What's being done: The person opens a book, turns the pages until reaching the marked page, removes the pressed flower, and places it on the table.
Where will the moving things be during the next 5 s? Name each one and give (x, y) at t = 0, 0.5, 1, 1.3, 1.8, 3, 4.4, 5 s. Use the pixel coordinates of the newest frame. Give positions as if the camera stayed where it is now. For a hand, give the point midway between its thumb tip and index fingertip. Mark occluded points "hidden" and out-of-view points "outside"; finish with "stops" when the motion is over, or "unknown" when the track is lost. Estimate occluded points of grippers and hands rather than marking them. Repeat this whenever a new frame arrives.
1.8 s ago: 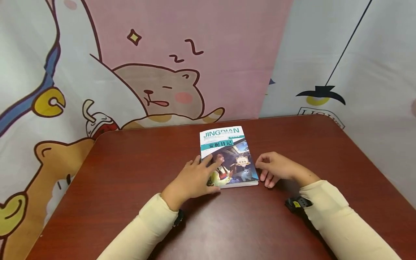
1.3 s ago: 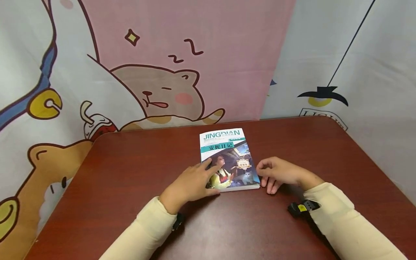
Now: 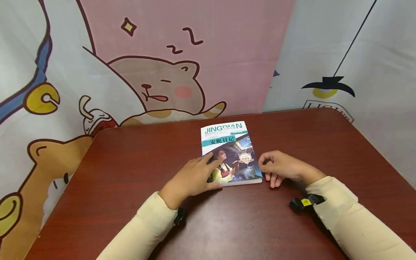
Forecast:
paperback book with teal and white cover: (230, 153) (230, 152) (230, 151) (229, 150) (227, 150) (222, 152) (208, 154) (209, 154)
left hand: (228, 172) (228, 171) (227, 171) (228, 168) (224, 159) (205, 156) (185, 167) (189, 171)

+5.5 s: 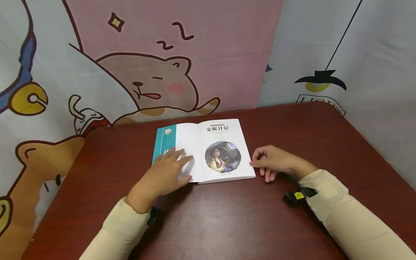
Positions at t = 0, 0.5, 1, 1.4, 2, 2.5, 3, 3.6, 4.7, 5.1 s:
left hand: (196, 168) (223, 170) (223, 172) (224, 172) (224, 172) (223, 172) (223, 171) (224, 172) (221, 169) (220, 170)

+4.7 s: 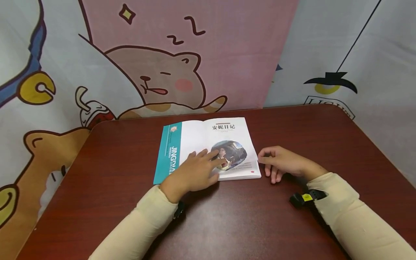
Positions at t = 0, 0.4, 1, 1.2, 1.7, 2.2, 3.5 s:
left hand: (227, 168) (225, 169) (228, 162) (229, 154) (229, 152) (227, 157) (226, 157)

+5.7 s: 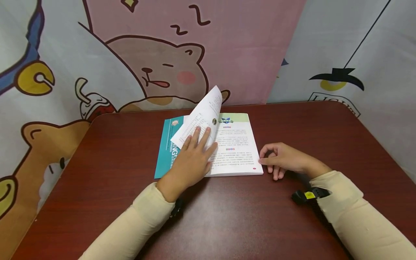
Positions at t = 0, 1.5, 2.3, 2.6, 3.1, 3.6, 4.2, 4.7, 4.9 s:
left hand: (218, 153) (223, 163) (225, 162) stops

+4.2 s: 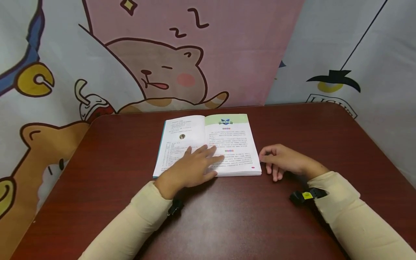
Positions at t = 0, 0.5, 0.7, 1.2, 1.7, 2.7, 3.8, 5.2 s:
left hand: (225, 165) (223, 168) (223, 168) (224, 165) (227, 154) (226, 156) (224, 153) (218, 152)

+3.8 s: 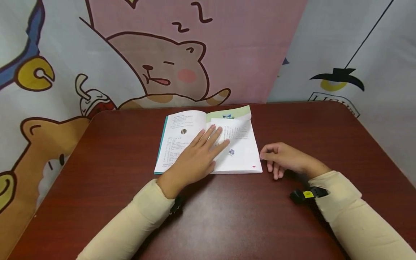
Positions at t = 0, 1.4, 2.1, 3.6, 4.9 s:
left hand: (225, 151) (220, 149) (218, 148) (217, 152) (221, 155)

